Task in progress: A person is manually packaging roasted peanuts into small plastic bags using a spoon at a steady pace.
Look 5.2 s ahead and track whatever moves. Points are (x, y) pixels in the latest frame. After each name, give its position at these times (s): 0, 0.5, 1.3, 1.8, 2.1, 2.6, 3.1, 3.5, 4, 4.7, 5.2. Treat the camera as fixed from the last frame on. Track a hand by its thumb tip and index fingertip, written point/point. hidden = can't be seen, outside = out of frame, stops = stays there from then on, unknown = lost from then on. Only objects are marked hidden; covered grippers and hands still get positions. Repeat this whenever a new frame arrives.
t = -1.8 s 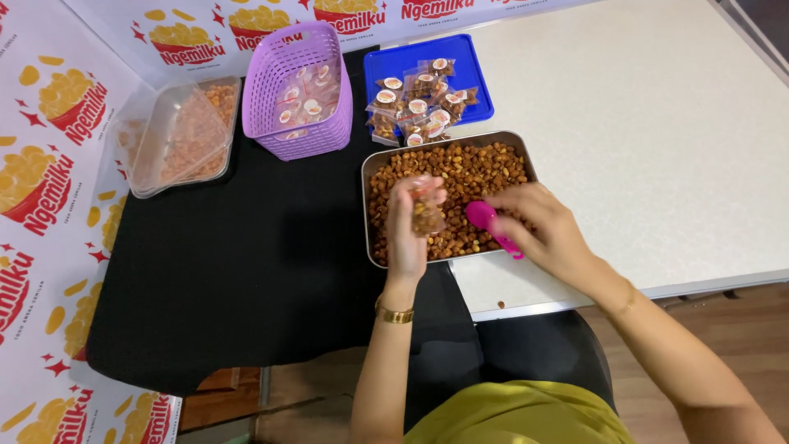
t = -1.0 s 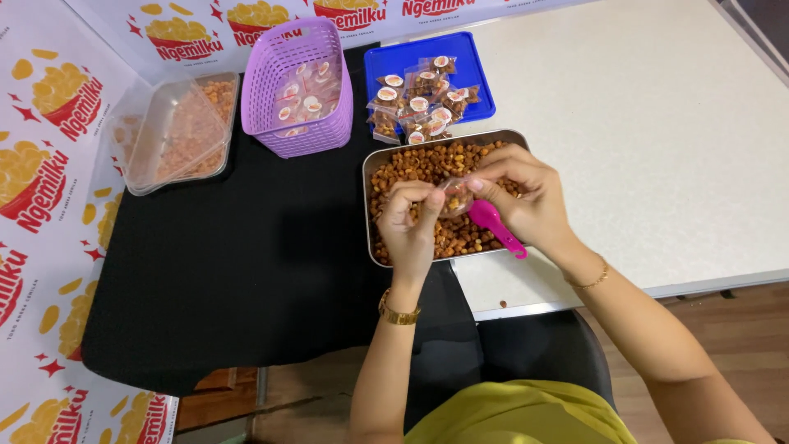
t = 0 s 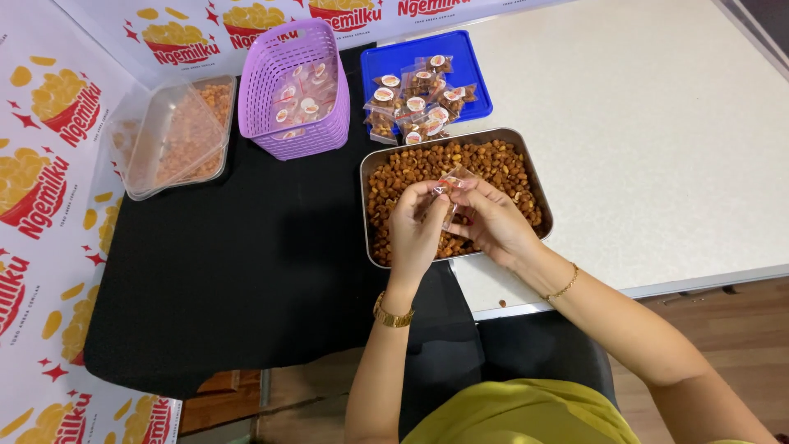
small plastic zip bag: (449, 197) (447, 202) (434, 201) (436, 205) (439, 214) (436, 203) (444, 196) (442, 214) (449, 226) (454, 243) (458, 256)
left hand: (449, 195)/(444, 184) (439, 197)/(442, 189) (434, 199)/(432, 203) (429, 196)/(427, 203) (432, 194)/(433, 207) (421, 190)/(426, 186) (448, 210)/(439, 194) (430, 204)/(428, 198) (442, 215)/(440, 215) (445, 232)/(443, 234) (457, 247)/(444, 256)
right hand: (452, 196)/(451, 188) (445, 203)/(443, 193) (439, 193)/(437, 198) (435, 203)/(433, 207) (433, 195)/(429, 204) (436, 189)/(437, 188) (442, 191)/(441, 179) (450, 202)/(449, 195) (453, 217)/(454, 215) (466, 231)/(469, 230) (472, 246)/(476, 244)

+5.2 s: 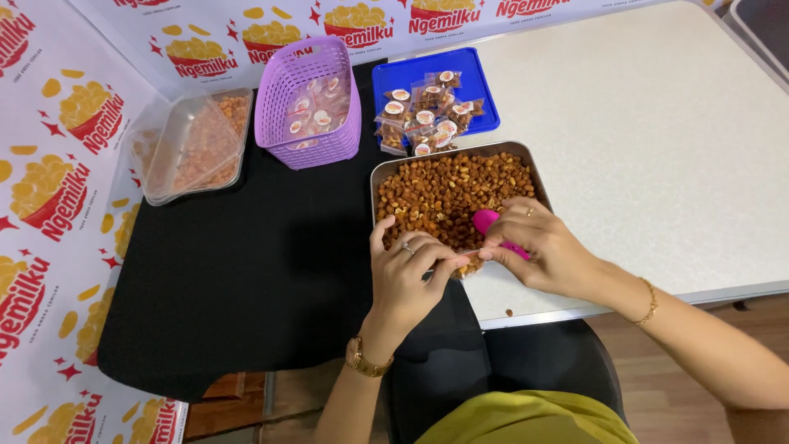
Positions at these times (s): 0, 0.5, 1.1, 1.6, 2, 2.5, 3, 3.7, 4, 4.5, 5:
pink plastic spoon: (499, 233) (499, 233) (499, 233) (499, 233) (499, 233) (499, 233) (499, 233) (499, 233) (499, 233) (521, 199) (476, 204)
small plastic zip bag: (467, 261) (431, 187) (445, 134) hidden hidden hidden hidden hidden hidden hidden hidden
small plastic zip bag: hidden hidden hidden hidden hidden (379, 126) (443, 193) (451, 206) (389, 201) (392, 208) (400, 208)
left hand: (466, 252)/(453, 261) (403, 231)/(402, 231) (308, 114)/(305, 110) (329, 100)/(331, 108) (321, 102)/(328, 100) (362, 139)/(367, 133) (430, 231)/(425, 159) (471, 209)/(460, 174) (409, 200)/(381, 177) (413, 209)/(383, 185) (423, 212)/(394, 186)
right hand: (480, 252)/(485, 250) (443, 173)/(445, 174) (445, 142)/(444, 135) (570, 200)/(560, 194) (525, 211)/(514, 199) (488, 187)/(481, 184) (462, 197)/(461, 162) (461, 206)/(463, 199) (505, 276)/(508, 235) (527, 191)/(532, 206) (498, 187)/(488, 193)

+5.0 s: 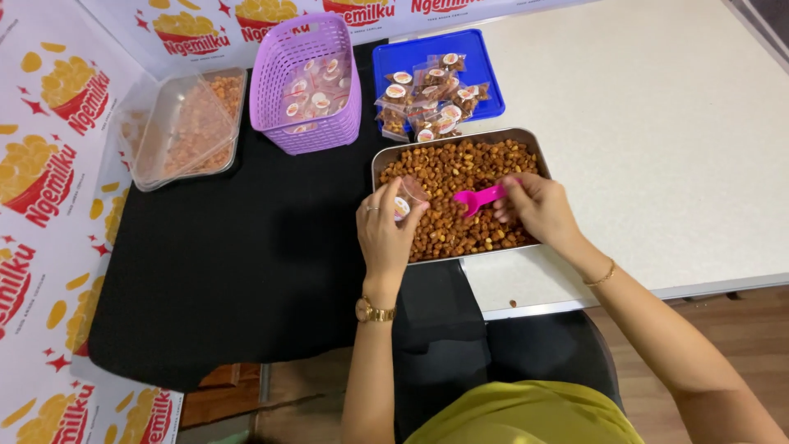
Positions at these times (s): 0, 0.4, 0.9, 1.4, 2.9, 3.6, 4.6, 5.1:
pink plastic spoon: (483, 197) (488, 190) (481, 169) (459, 178) (446, 163) (451, 162) (443, 169) (501, 162)
small plastic zip bag: (406, 201) (425, 202) (430, 208) (423, 210) (398, 200) (414, 206) (407, 203) (382, 204)
left hand: (429, 206)/(399, 178) (450, 205)/(421, 175) (455, 217)/(428, 184) (447, 209)/(421, 182) (415, 199)/(393, 179) (435, 208)/(411, 181) (425, 203)/(402, 181) (355, 199)/(392, 177)
right hand: (507, 181)/(496, 186) (520, 172)/(507, 178) (510, 146)/(495, 154) (469, 175)/(462, 166) (460, 149)/(455, 154) (465, 140)/(458, 151) (457, 168)/(443, 158) (521, 150)/(509, 146)

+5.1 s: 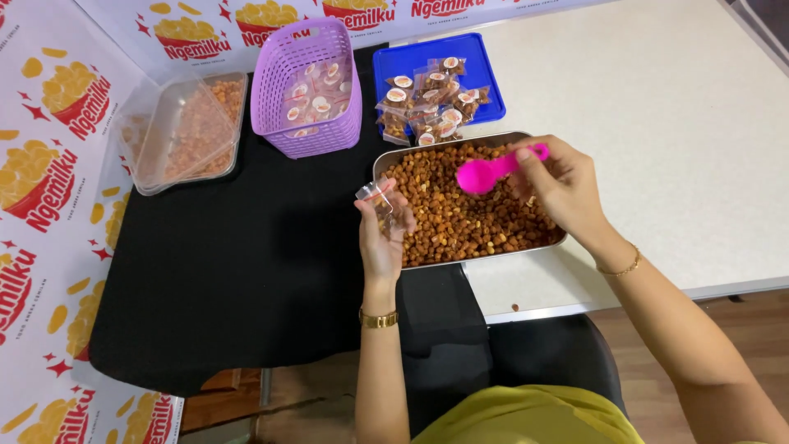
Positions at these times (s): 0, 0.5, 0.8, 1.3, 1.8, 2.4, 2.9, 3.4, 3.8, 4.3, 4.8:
pink plastic spoon: (501, 166) (482, 200) (486, 203) (517, 193) (525, 215) (514, 221) (488, 211) (494, 188) (463, 203) (493, 205) (484, 209)
small plastic zip bag: (382, 208) (416, 185) (425, 192) (399, 204) (416, 210) (422, 215) (425, 217) (427, 221) (424, 220) (393, 212) (402, 214)
left hand: (355, 204)/(392, 181) (380, 190)/(423, 153) (391, 181)/(437, 159) (386, 213)/(397, 183) (430, 212)/(412, 182) (444, 220)/(419, 184) (449, 225)/(427, 190) (457, 231)/(432, 196) (452, 225)/(427, 193) (369, 209)/(394, 184) (374, 211)/(412, 196)
right hand: (520, 154)/(508, 150) (447, 207)/(447, 201) (457, 219)/(460, 224) (504, 175)/(508, 185) (531, 178)/(521, 208) (524, 205)/(519, 223) (503, 184)/(493, 199) (510, 166)/(503, 175) (462, 207)/(463, 195) (500, 218)/(497, 206) (494, 197)/(484, 202)

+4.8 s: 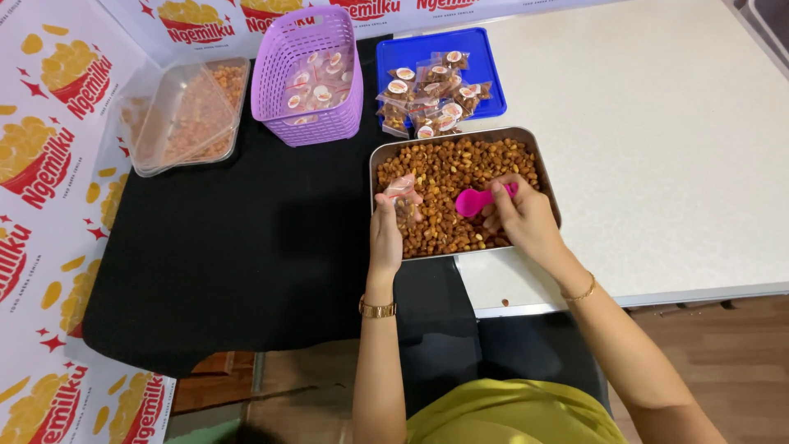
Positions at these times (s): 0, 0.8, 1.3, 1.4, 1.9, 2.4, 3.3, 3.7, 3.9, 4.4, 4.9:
pink plastic spoon: (485, 199) (482, 186) (467, 176) (464, 178) (462, 184) (501, 217) stops
small plastic zip bag: (403, 200) (410, 201) (420, 207) (419, 207) (419, 205) (412, 202) (476, 240) (500, 258) (507, 269) (492, 272) (496, 273)
left hand: (375, 196)/(414, 183) (397, 197)/(416, 177) (422, 204)/(427, 184) (421, 203)/(426, 183) (418, 202)/(426, 178) (399, 192)/(419, 179) (492, 259)/(477, 222) (498, 285)/(488, 240) (515, 287)/(508, 248) (503, 271)/(499, 264) (489, 262)/(489, 259)
right hand: (496, 187)/(485, 192) (502, 171)/(490, 175) (484, 162)/(470, 163) (479, 168)/(467, 167) (472, 183)/(463, 177) (494, 258)/(501, 225) (500, 250)/(498, 238) (517, 248)/(509, 228) (518, 254)/(511, 248) (497, 271)/(503, 267) (499, 262)/(502, 263)

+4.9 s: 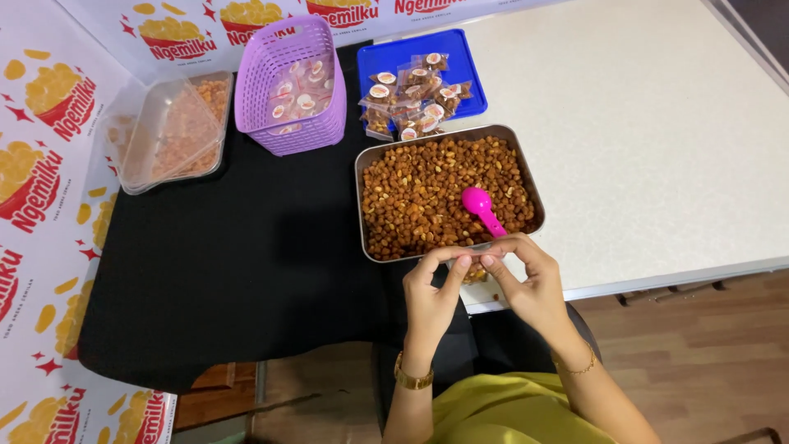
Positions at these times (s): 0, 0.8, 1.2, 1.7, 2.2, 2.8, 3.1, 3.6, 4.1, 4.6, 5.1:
small plastic zip bag: (476, 266) (481, 270) (483, 273) (481, 278) (485, 289) (444, 90) (422, 91) (416, 84) stops
small plastic zip bag: hidden hidden hidden hidden hidden hidden hidden hidden hidden (324, 69) (445, 188)
left hand: (469, 256)/(469, 254) (476, 258)/(476, 263) (484, 268)/(470, 274) (481, 266)/(477, 274) (473, 277)/(479, 279) (398, 257)/(413, 262) (305, 117)/(315, 136) (293, 101)/(294, 108) (276, 107)/(282, 116) (322, 87)/(308, 67) (447, 192)/(436, 174)
right hand: (480, 256)/(483, 256) (481, 263)/(487, 262) (488, 273)/(496, 271) (482, 271)/(487, 271) (504, 287)/(500, 287) (449, 71)/(446, 75) (428, 113)/(425, 108) (520, 151)/(511, 142) (548, 164)/(542, 153) (504, 163)/(498, 153) (458, 175)/(456, 170)

